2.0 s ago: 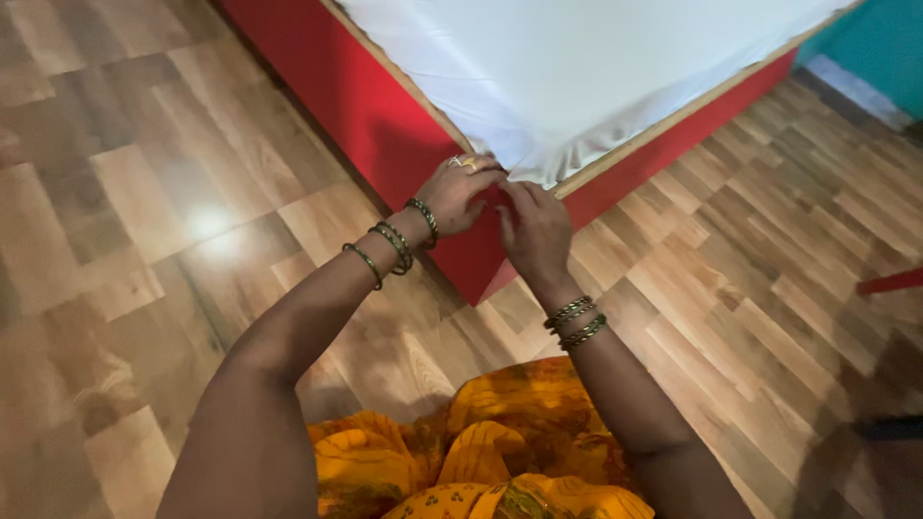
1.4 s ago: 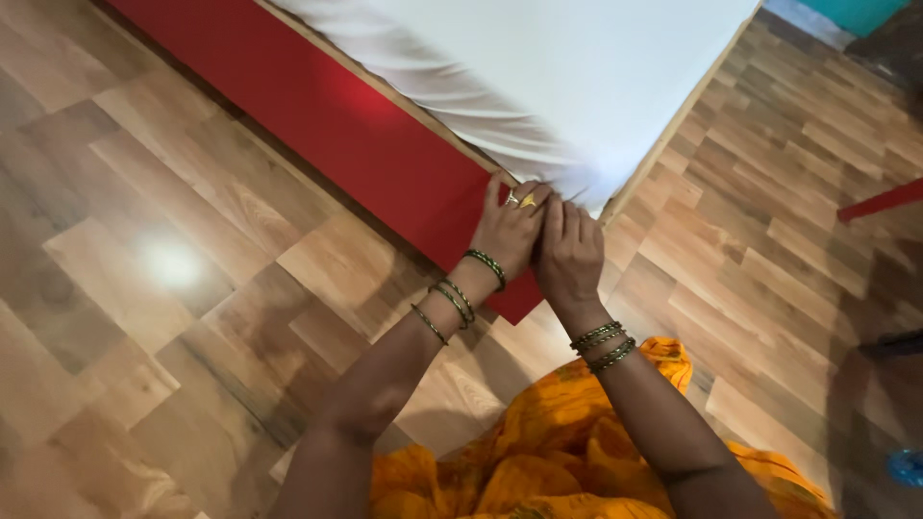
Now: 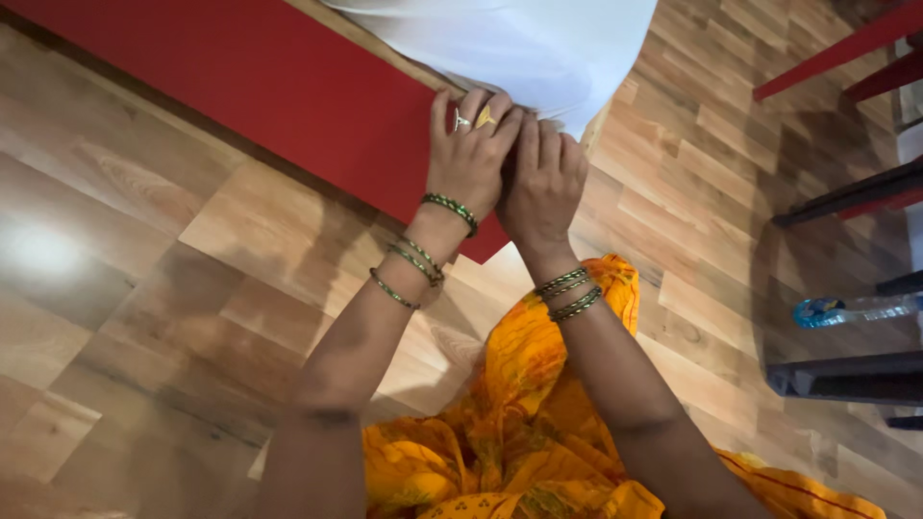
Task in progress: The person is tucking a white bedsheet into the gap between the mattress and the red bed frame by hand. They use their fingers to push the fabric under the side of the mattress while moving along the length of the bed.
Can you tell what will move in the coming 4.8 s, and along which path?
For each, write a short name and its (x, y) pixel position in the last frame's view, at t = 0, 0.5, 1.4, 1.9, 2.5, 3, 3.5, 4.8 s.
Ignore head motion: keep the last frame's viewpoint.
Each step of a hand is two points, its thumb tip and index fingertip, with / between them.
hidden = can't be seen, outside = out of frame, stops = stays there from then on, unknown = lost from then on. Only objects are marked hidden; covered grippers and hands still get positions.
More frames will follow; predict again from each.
white bedsheet: (531, 50) (530, 57) (539, 99) (534, 83) (541, 55) (565, 38) (572, 56) (505, 61)
left hand: (505, 137)/(516, 113) (490, 165)/(515, 121) (470, 138)/(486, 110) (461, 138)/(484, 95) (479, 149)/(495, 126) (493, 138)/(495, 120) (478, 167)/(518, 136) (465, 191)/(502, 145)
right hand: (514, 154)/(533, 113) (513, 171)/(530, 123) (485, 156)/(505, 114) (480, 163)/(504, 110) (495, 162)/(513, 134) (497, 171)/(516, 131) (498, 180)/(538, 139) (513, 196)/(537, 149)

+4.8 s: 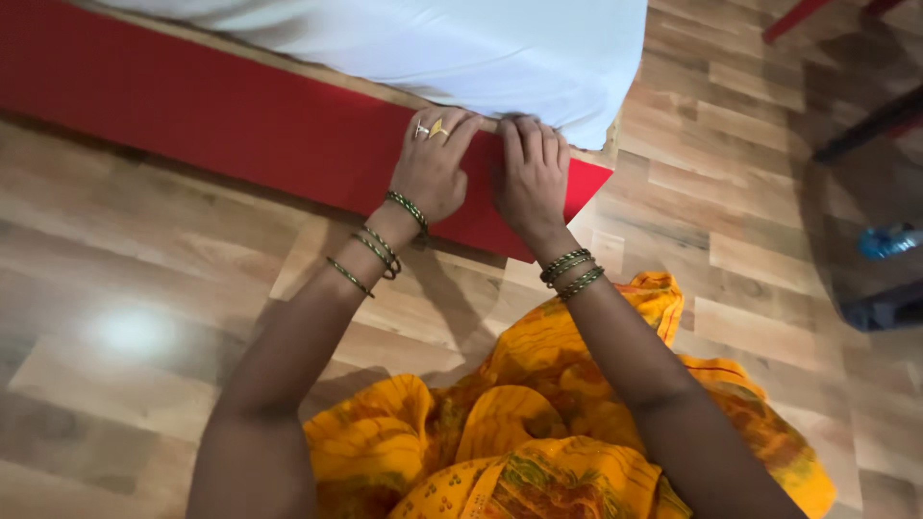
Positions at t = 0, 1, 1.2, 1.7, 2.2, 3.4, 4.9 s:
white bedsheet: (461, 50) (441, 75) (440, 70) (436, 77) (429, 77) (388, 72) (396, 11)
left hand: (455, 168)/(475, 120) (467, 159)/(477, 115) (470, 175)/(484, 127) (474, 154)/(475, 126) (462, 169)/(471, 118) (480, 170)/(497, 125) (497, 190)/(520, 146)
right hand: (499, 165)/(506, 117) (479, 168)/(494, 118) (492, 178)/(507, 127) (470, 166)/(487, 128) (483, 177)/(479, 120) (488, 163)/(507, 118) (544, 176)/(551, 145)

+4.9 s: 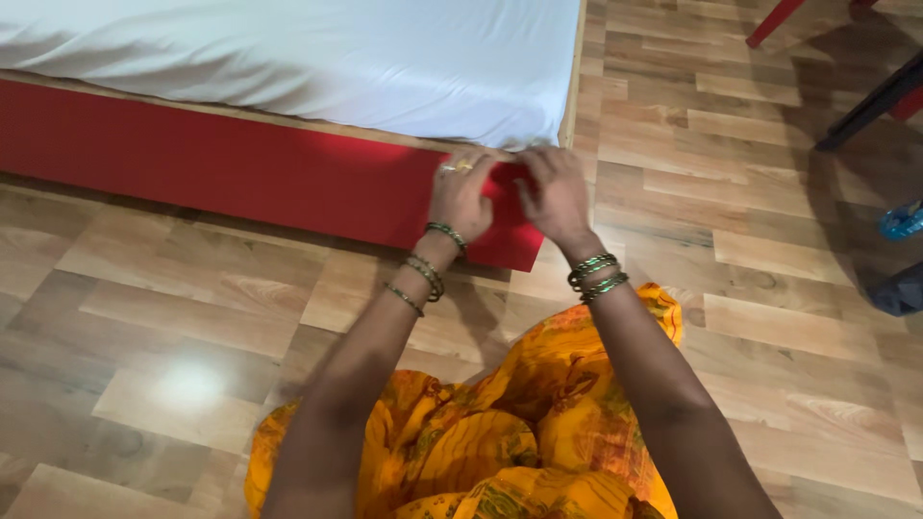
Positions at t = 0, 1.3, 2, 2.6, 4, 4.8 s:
white bedsheet: (375, 61) (373, 54) (380, 85) (390, 93) (426, 85) (421, 87)
left hand: (479, 198)/(494, 158) (480, 193)/(496, 148) (486, 169)/(487, 155) (479, 183)/(487, 140) (469, 182)/(476, 136) (477, 176)/(484, 145)
right hand: (520, 182)/(521, 154) (510, 194)/(521, 143) (489, 187)/(502, 150) (491, 181)/(506, 139) (485, 186)/(492, 138) (484, 171)/(485, 142)

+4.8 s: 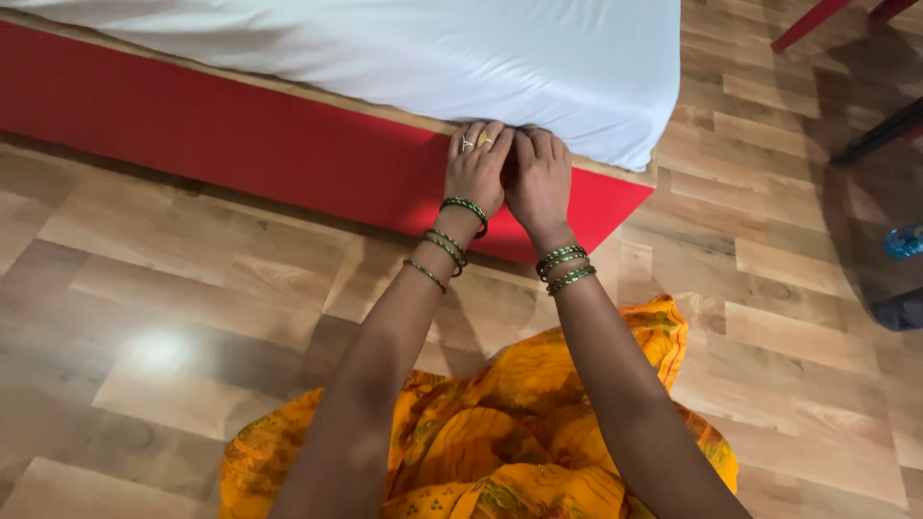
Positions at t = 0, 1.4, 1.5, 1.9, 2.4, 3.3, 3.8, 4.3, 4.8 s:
white bedsheet: (447, 58) (483, 62) (476, 57) (473, 59) (491, 65) (476, 25) (466, 47) (440, 51) (409, 37)
left hand: (495, 164)/(507, 131) (476, 169)/(492, 121) (467, 182)/(487, 128) (462, 165)/(474, 135) (469, 145)/(472, 133) (486, 162)/(496, 132) (475, 169)/(485, 126) (457, 170)/(474, 124) (476, 152)/(480, 131)
right hand: (508, 161)/(514, 130) (490, 175)/(507, 125) (492, 179)/(503, 128) (480, 180)/(483, 136) (468, 175)/(481, 133) (501, 183)/(513, 139) (491, 182)/(499, 141) (497, 167)/(505, 126) (481, 156)/(481, 119)

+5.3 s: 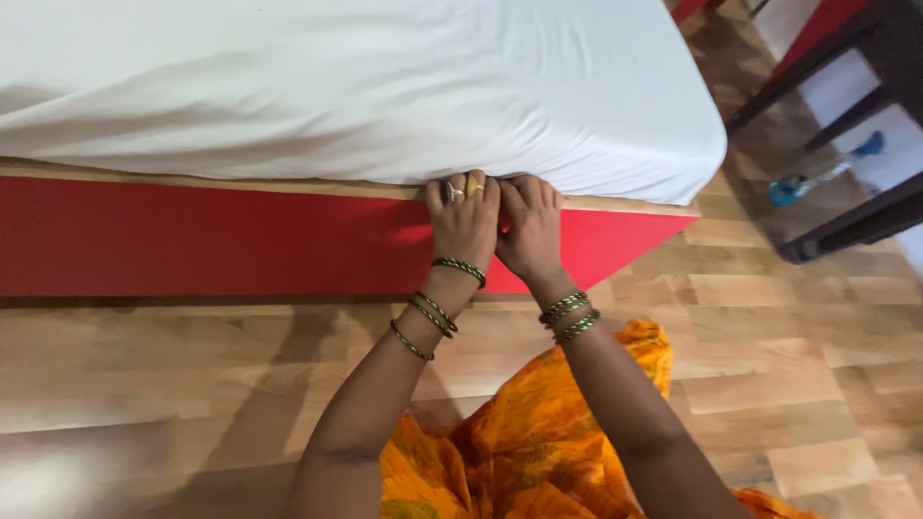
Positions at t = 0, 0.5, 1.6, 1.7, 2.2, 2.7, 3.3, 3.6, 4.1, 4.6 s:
white bedsheet: (418, 87) (421, 97) (415, 117) (420, 114) (448, 127) (437, 100) (513, 93) (495, 101) (514, 95) (501, 116)
left hand: (493, 197)/(488, 188) (484, 225)/(496, 194) (467, 213)/(477, 185) (467, 214)/(478, 179) (472, 235)/(479, 193) (484, 238)/(490, 206) (473, 231)/(484, 183) (486, 220)/(500, 193) (490, 218)/(506, 197) (476, 236)/(500, 191)
right hand: (488, 214)/(497, 178) (499, 242)/(524, 191) (468, 234)/(487, 181) (469, 235)/(489, 180) (480, 240)/(492, 198) (493, 247)/(504, 205) (503, 249)/(510, 197) (516, 243)/(526, 199) (510, 236)/(521, 201) (510, 244)/(529, 198)

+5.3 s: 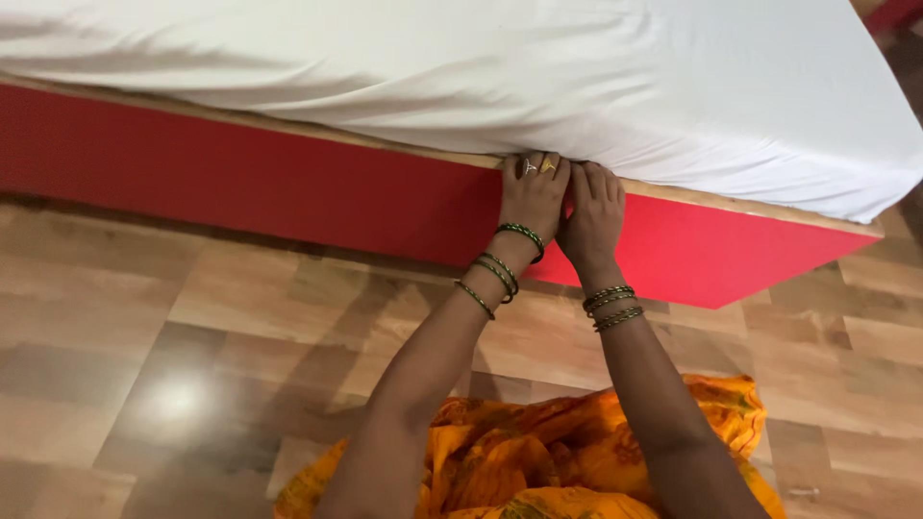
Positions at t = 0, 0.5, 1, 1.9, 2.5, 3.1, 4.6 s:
white bedsheet: (534, 79) (525, 102) (576, 132) (602, 136) (604, 108) (629, 137) (634, 156)
left hand: (557, 191)/(561, 162) (557, 197)/(562, 165) (547, 207)/(564, 164) (554, 197)/(567, 172) (525, 195)/(543, 158) (529, 199)/(545, 163) (535, 218)/(540, 165)
right hand: (561, 197)/(575, 162) (564, 200)/(574, 165) (561, 214)/(580, 167) (563, 212)/(579, 178) (550, 221)/(567, 175) (545, 204)/(560, 166) (546, 224)/(562, 177)

